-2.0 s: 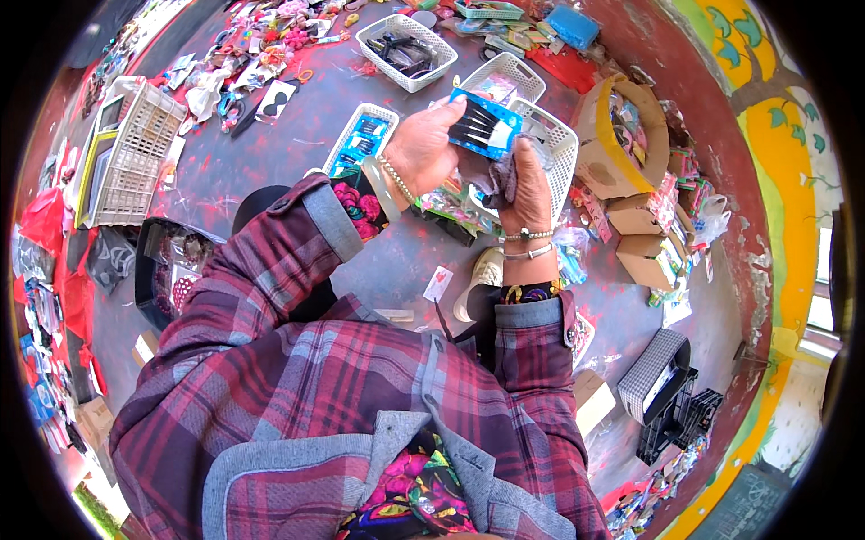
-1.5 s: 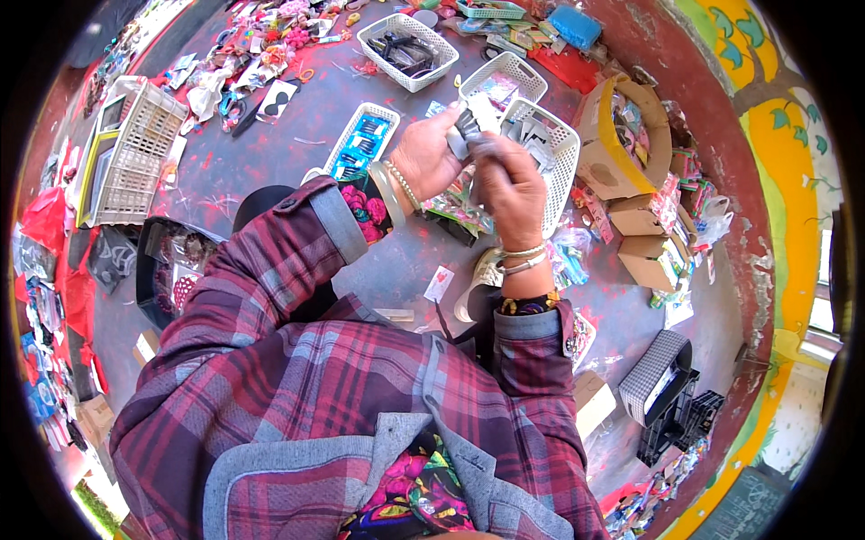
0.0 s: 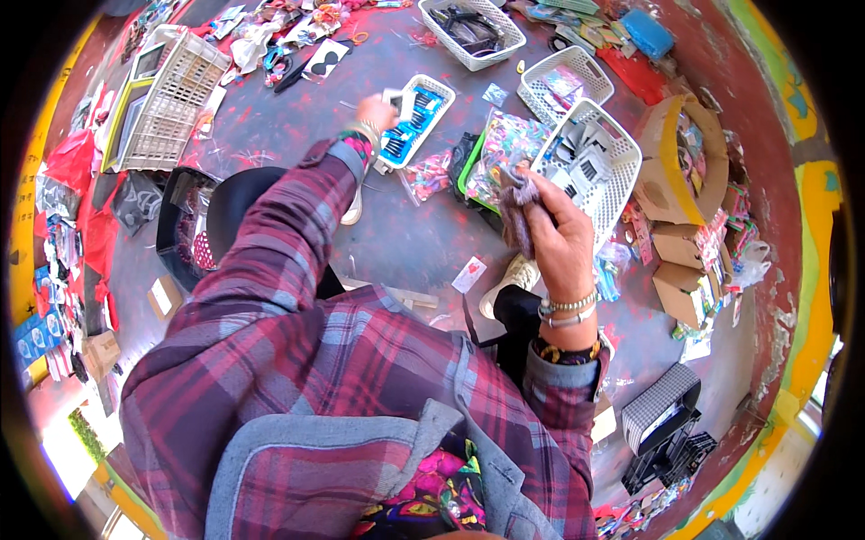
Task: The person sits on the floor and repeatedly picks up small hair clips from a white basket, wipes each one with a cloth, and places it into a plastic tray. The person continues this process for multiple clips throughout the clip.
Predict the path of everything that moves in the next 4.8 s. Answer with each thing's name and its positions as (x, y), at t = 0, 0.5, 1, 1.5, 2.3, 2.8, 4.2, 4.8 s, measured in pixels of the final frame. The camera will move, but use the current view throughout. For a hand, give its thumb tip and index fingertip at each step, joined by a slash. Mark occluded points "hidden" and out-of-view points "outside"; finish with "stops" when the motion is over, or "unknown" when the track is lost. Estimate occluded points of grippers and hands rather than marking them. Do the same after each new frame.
purple-grey cloth: (518, 209) (500, 218) (496, 217) (469, 241) (483, 267) (572, 245) (519, 153) (530, 185)
blue card of black hair clips: hidden hidden hidden hidden hidden (588, 146) (527, 122) (543, 91)
left hand: (397, 109)/(398, 102) (409, 128)/(403, 128) (407, 134)/(402, 129) (441, 106)/(439, 95) (556, 194)/(561, 188) (588, 140)/(596, 147) (527, 122)/(543, 129) (521, 65)/(543, 64)
right hand: (531, 205)/(526, 179) (516, 219)/(506, 189) (511, 220)/(500, 191) (492, 254)/(479, 235) (498, 279)/(494, 275) (583, 244)/(574, 224) (530, 177)/(533, 140) (567, 158)/(551, 150)

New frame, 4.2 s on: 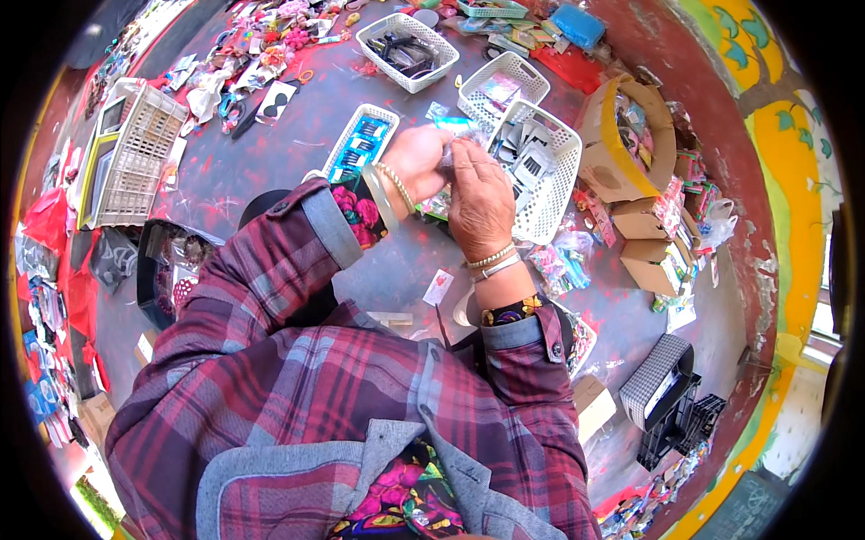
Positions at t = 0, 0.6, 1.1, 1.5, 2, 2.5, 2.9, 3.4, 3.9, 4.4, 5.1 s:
purple-grey cloth: (450, 157) (466, 184) (507, 207) (491, 148) (471, 182) (398, 225) (398, 224) (405, 223) (408, 230) hidden hidden
blue card of black hair clips: (456, 128) (462, 97) (484, 152) (466, 145) (444, 121) (345, 116) (361, 141) (370, 135) (369, 135) hidden hidden
left hand: (454, 129)/(471, 131) (437, 78)/(457, 73) (473, 131)/(486, 140) (464, 134)/(479, 137) (430, 106)/(448, 111) (341, 110)/(346, 110) (354, 148)/(351, 146) (353, 143)/(354, 133) (363, 158)/(366, 149) (469, 129)/(478, 118) (491, 187)/(502, 188)
right hand: (464, 177)/(460, 143) (495, 152)/(480, 149) (506, 173)/(496, 172) (500, 155)/(509, 127) (472, 180)/(474, 166) (413, 228)/(402, 213) (421, 240)/(405, 215) (426, 242)/(408, 214) (428, 248)/(410, 220) (436, 282)/(434, 280) (428, 280)/(427, 279)

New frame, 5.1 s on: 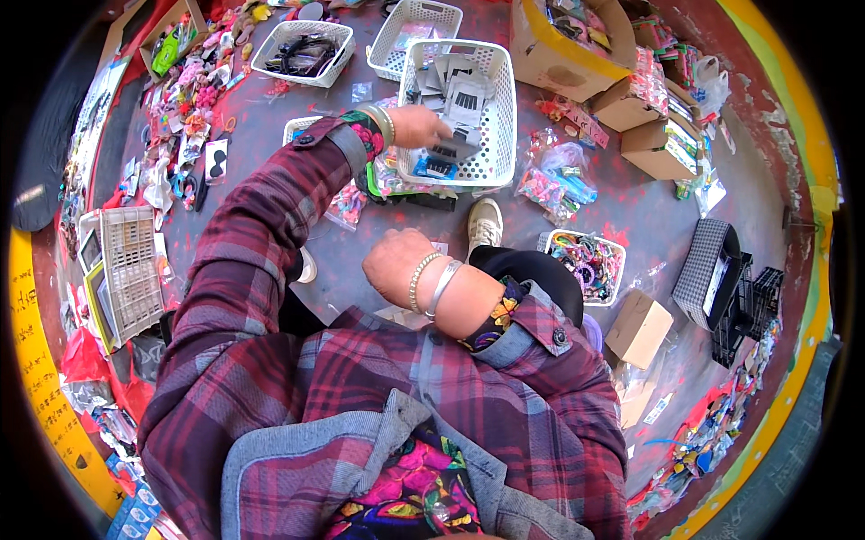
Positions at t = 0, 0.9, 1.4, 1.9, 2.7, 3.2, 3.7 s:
purple-grey cloth: hidden hidden hidden (391, 199) (374, 110) (375, 163) (421, 127)
blue card of black hair clips: hidden hidden (448, 139) (377, 84) (352, 147) (344, 98) (331, 130)
left hand: (430, 143)/(444, 137) (440, 151)/(451, 129) (442, 136)/(448, 128) (358, 73)/(377, 66) (345, 153)/(355, 137) (317, 127)/(327, 85) (325, 116)/(353, 105)
right hand: (386, 276)/(387, 273) (380, 275)/(383, 274) (382, 272)/(383, 272) (412, 186)/(381, 167) (383, 109)/(375, 83) (367, 116)/(355, 115) (411, 104)/(404, 99)

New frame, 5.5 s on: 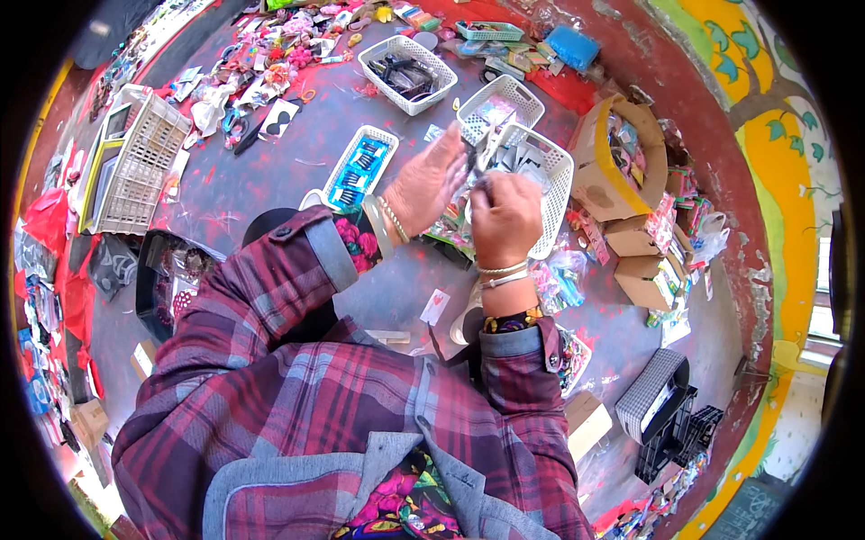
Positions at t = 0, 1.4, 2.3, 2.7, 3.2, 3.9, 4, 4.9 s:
purple-grey cloth: (481, 184) (479, 202) (456, 249) (457, 241) (441, 265) (414, 274) (416, 276) (567, 201)
blue card of black hair clips: (484, 151) (371, 123) (372, 143) (373, 149) hidden hidden hidden hidden
left hand: (452, 140)/(471, 136) (365, 128)/(368, 113) (374, 150)/(373, 150) (361, 142)/(358, 141) (409, 114)/(410, 109) (489, 219)/(509, 204) (492, 217)/(506, 204) (497, 145)/(520, 153)
right hand: (480, 187)/(485, 184) (494, 188)/(489, 170) (473, 240)/(462, 223) (473, 235)/(461, 222) (452, 259)/(436, 243) (432, 298)/(422, 279) (434, 285)/(422, 276) (583, 201)/(589, 180)

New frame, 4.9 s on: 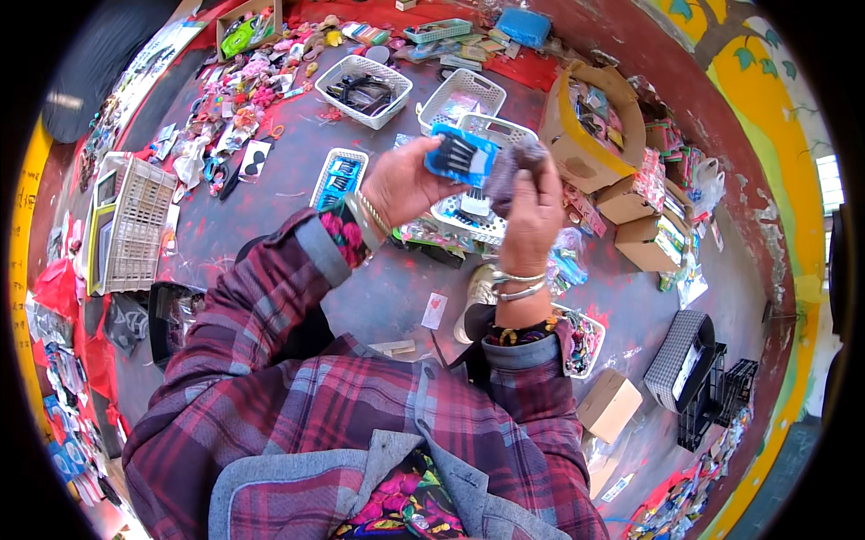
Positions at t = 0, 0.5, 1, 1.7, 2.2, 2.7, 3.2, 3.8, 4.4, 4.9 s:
purple-grey cloth: (512, 173) (430, 180) (491, 165) (477, 160) (479, 170) (469, 156) (439, 185) (455, 190) (428, 158) (381, 209)
blue card of black hair clips: (461, 157) (430, 150) (456, 166) (453, 151) (426, 158) (438, 176) (412, 139) (428, 161) (395, 141) (371, 127)
left hand: (432, 137)/(458, 139) (422, 154)/(449, 150) (427, 154)/(456, 156) (402, 140)/(425, 142) (408, 144)/(432, 141) (413, 157)/(441, 154) (391, 134)/(418, 125) (416, 154)/(431, 152) (411, 168)/(431, 167) (350, 116)/(376, 109)
right hand: (528, 169)/(530, 146) (441, 170)/(443, 139) (497, 167)/(495, 147) (469, 163)/(473, 145) (490, 155)/(488, 139) (470, 165)/(468, 147) (454, 164)/(445, 158) (448, 180)/(446, 162) (433, 175)/(437, 142) (397, 213)/(386, 190)

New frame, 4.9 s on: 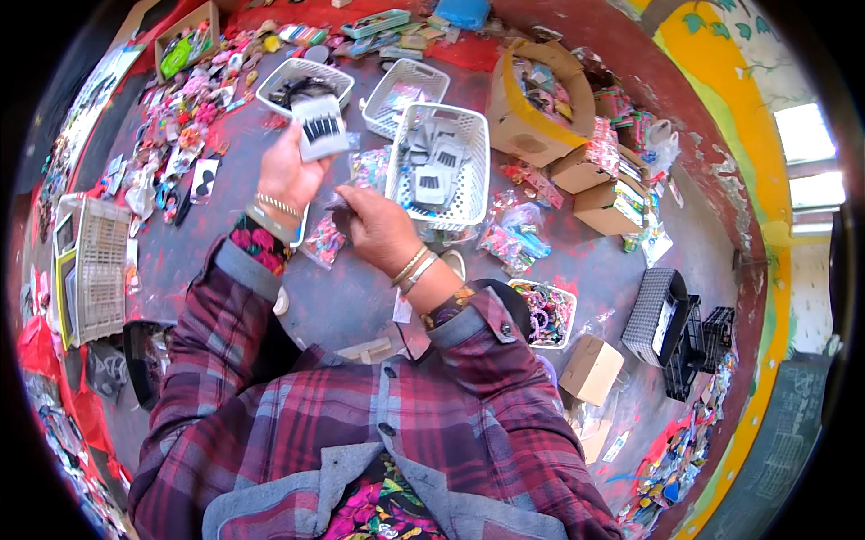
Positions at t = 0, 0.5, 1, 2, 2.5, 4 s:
purple-grey cloth: (339, 211) (323, 302) (331, 284) (325, 282) (322, 291) (380, 277)
narrow white plastic tray: (297, 227) (297, 227) (297, 227) (283, 195) (306, 235) (330, 264)
blue card of black hair clips: (320, 128) (254, 140) (289, 221) (288, 227) (288, 227) hidden
left hand: (298, 120)/(324, 110) (244, 140)/(248, 134) (278, 218)/(282, 213) (300, 249)/(302, 247) (333, 284)/(338, 277) (434, 142)/(443, 142)
right hand: (356, 213)/(342, 191) (331, 307)/(318, 284) (349, 288)/(326, 271) (349, 286)/(326, 270) (346, 295)/(326, 281) (400, 277)/(381, 271)

